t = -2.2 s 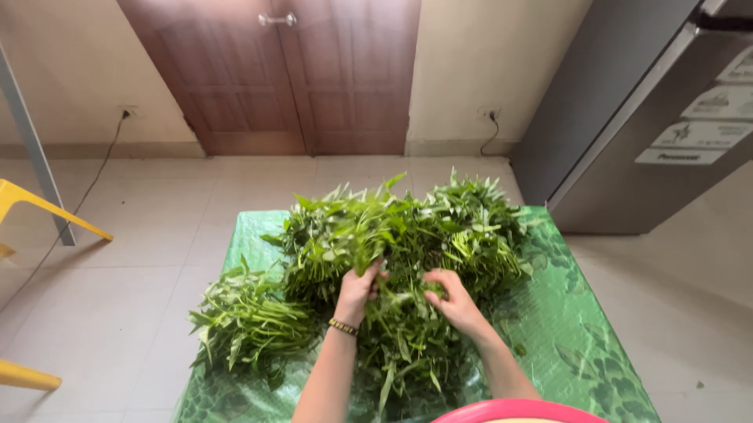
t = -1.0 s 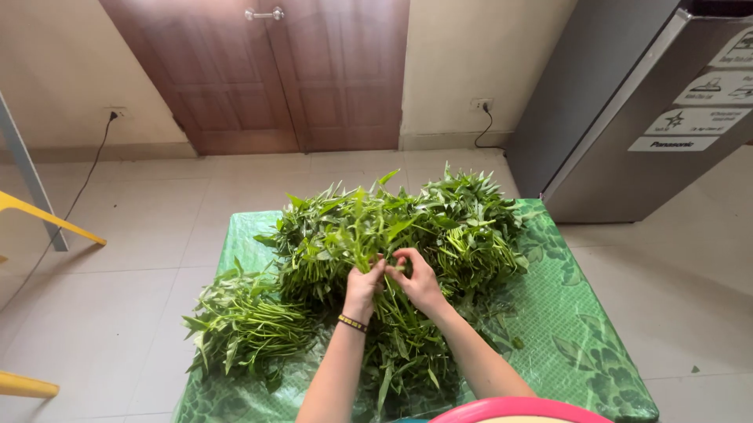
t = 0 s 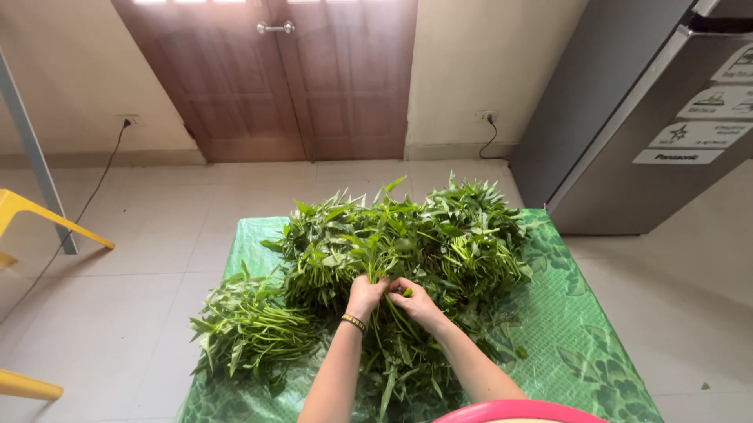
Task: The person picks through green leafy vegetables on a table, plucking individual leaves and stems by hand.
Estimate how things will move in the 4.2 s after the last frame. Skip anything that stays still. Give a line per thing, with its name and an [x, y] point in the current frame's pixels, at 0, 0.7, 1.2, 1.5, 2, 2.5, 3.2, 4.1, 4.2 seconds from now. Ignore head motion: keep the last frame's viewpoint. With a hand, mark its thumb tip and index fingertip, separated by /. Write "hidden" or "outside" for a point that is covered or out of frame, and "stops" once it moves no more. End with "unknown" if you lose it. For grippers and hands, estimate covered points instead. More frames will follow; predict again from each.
bunch of leafy green stems: [371, 256] [359, 246] [343, 245] [348, 245] [346, 237] [336, 254] [349, 259] [289, 267] [273, 271]
left hand: [386, 277]/[385, 281] [373, 264]/[378, 267] [351, 253]/[358, 258] [360, 249]/[368, 253] [360, 253]/[368, 252] [358, 255]/[365, 248] [386, 265]/[387, 255] [330, 273]/[335, 260] [319, 273]/[325, 263]
right hand: [391, 295]/[389, 293] [399, 285]/[399, 289] [420, 319]/[420, 294] [395, 296]/[395, 285] [395, 300]/[394, 303] [425, 278]/[416, 284] [437, 258]/[423, 259] [344, 295]/[333, 270] [332, 296]/[320, 272]

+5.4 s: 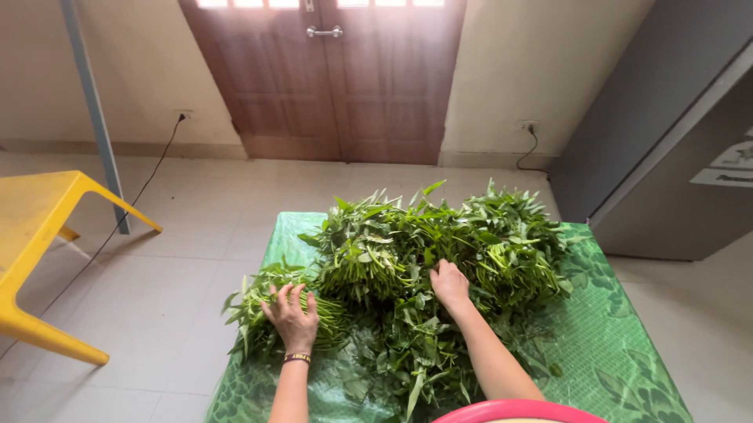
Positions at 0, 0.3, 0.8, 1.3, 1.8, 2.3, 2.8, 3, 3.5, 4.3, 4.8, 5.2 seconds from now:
bunch of leafy green stems: hidden hidden [438, 264] [412, 266] [428, 274] [400, 272] [405, 271] [407, 269] [431, 256] [406, 240] stops
left hand: [311, 293]/[301, 286] [343, 279]/[343, 281] [425, 264]/[426, 262] [410, 255]/[411, 252] [425, 274]/[428, 275] [400, 267]/[404, 272] [409, 268]/[418, 273] [410, 268]/[419, 272] [441, 260]/[446, 253] [408, 241]/[413, 239] [395, 233]/[401, 232] [416, 252]/[422, 253]
right hand: [428, 268]/[435, 268] [426, 276]/[428, 274] [434, 284]/[434, 283] [428, 303]/[425, 311] [439, 285]/[436, 275] [448, 278]/[454, 275] [437, 270]/[444, 264] [428, 264]/[436, 260] [435, 271]/[434, 263] [431, 281]/[435, 281] [433, 257]/[430, 250] [429, 262]/[428, 267]

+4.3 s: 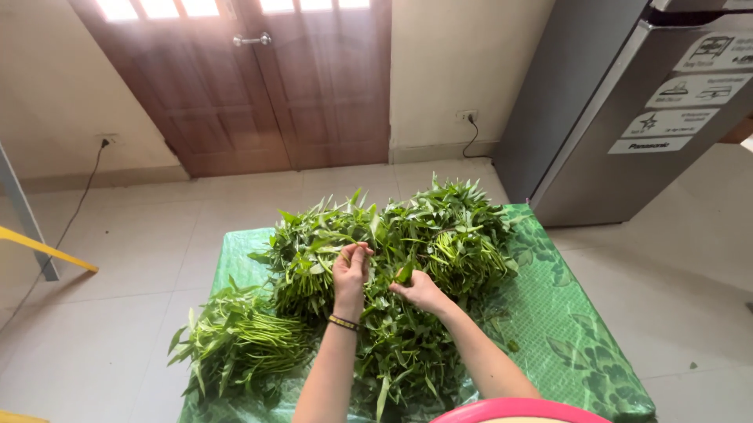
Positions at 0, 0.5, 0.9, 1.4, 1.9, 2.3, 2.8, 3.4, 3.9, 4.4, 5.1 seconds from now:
bunch of leafy green stems: [358, 249] [354, 252] [357, 253] [354, 261] [347, 267] [349, 271] [320, 267] [357, 260] [363, 258] [337, 260] [349, 260]
left hand: [360, 250]/[365, 247] [346, 244]/[352, 242] [371, 260]/[376, 260] [354, 256]/[358, 257] [343, 259]/[345, 257] [352, 267]/[361, 269] [326, 264]/[335, 266] [382, 265]/[377, 257] [379, 262]/[383, 265] [341, 253]/[351, 257] [368, 259]/[376, 263]
right hand: [390, 285]/[394, 285] [386, 262]/[382, 256] [384, 268]/[383, 273] [391, 295]/[390, 301] [420, 305]/[393, 307] [387, 312]/[385, 315] [388, 285]/[396, 276] [387, 296]/[389, 294] [384, 252]/[383, 254] [396, 300]/[394, 296] [387, 279]/[387, 279]

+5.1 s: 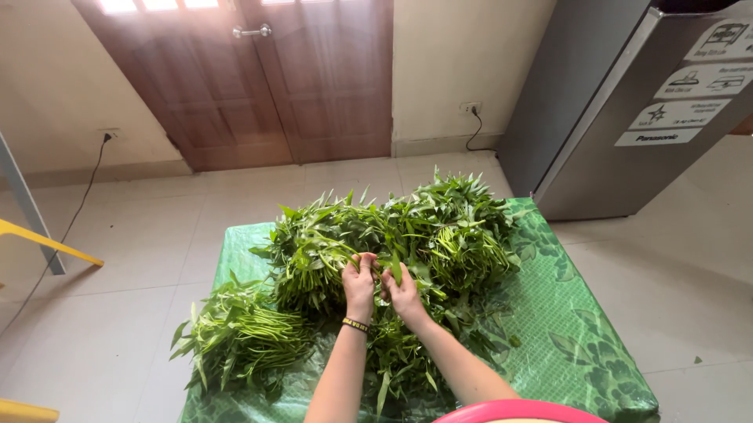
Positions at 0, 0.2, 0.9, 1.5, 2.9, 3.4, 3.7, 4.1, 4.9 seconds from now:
bunch of leafy green stems: [347, 254] [339, 257] [330, 261] [322, 259] [341, 251] [337, 260] [335, 261] [327, 256] [325, 261]
left hand: [366, 253]/[375, 257] [352, 248]/[360, 252] [326, 255]/[340, 259] [334, 255]/[346, 252] [366, 266]/[372, 266] [362, 263]/[364, 266] [360, 263]/[362, 263] [351, 259]/[356, 260] [335, 258]/[341, 264]
right hand: [386, 273]/[385, 274] [389, 301]/[389, 304] [391, 299]/[393, 305] [416, 292]/[424, 278] [398, 293]/[394, 280] [391, 291]/[385, 286] [393, 327]/[386, 318] [397, 258]/[391, 261] [413, 296]/[416, 292]

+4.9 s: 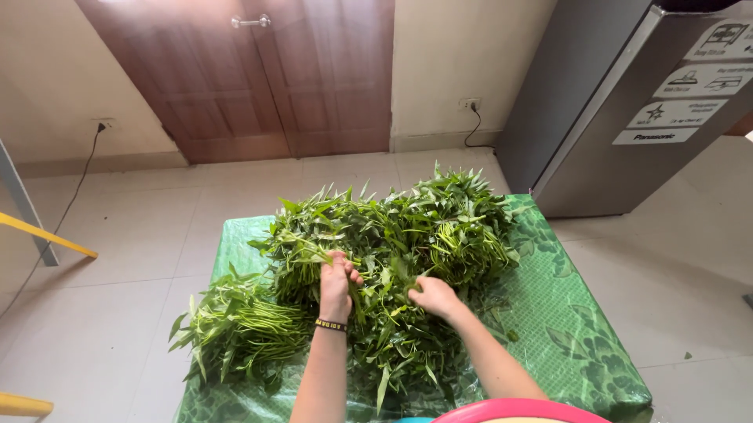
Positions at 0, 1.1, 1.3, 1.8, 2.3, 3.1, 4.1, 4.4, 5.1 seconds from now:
bunch of leafy green stems: [327, 255] [367, 262] [346, 260] [350, 262] [334, 263] [356, 267] [351, 260] [319, 254] [311, 255]
left hand: [337, 252]/[343, 258] [385, 276]/[385, 277] [365, 268]/[364, 267] [374, 268]/[373, 266] [354, 263]/[354, 263] [377, 276]/[378, 279] [372, 270]/[377, 269] [338, 256]/[345, 257] [332, 261]/[341, 261]
right hand: [414, 291]/[417, 287] [398, 303]/[389, 293] [411, 300]/[408, 295] [381, 276]/[381, 266] [405, 306]/[404, 298] [384, 282]/[385, 280] [385, 287]/[380, 287] [396, 293]/[395, 292] [407, 282]/[412, 280]

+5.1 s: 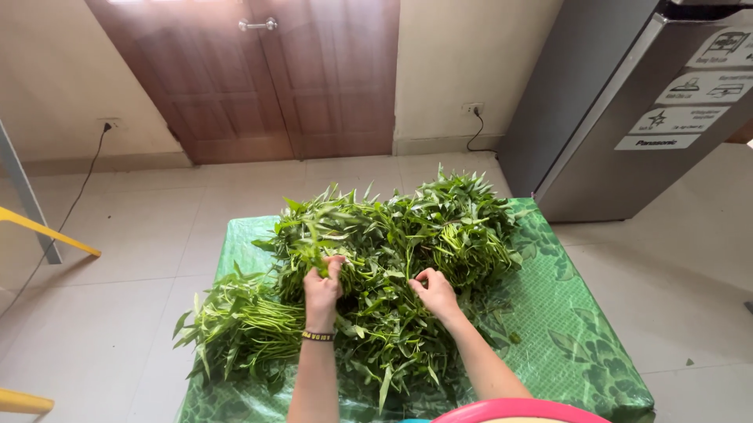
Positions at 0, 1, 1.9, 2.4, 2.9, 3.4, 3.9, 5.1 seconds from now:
bunch of leafy green stems: [316, 254] [359, 255] [348, 250] [327, 251] [345, 244] [325, 247] [364, 257] [331, 266]
left hand: [338, 261]/[347, 261] [381, 268]/[374, 263] [363, 260]/[367, 262] [343, 254]/[347, 257] [360, 257]/[367, 260] [336, 257]/[345, 259] [391, 276]/[390, 283] [356, 263]/[362, 262]
right hand: [411, 283]/[416, 282] [388, 295]/[392, 287] [383, 272]/[381, 263] [417, 309]/[410, 301] [386, 295]/[388, 295] [413, 283]/[417, 278] [408, 279]/[409, 276] [403, 272]/[411, 267]

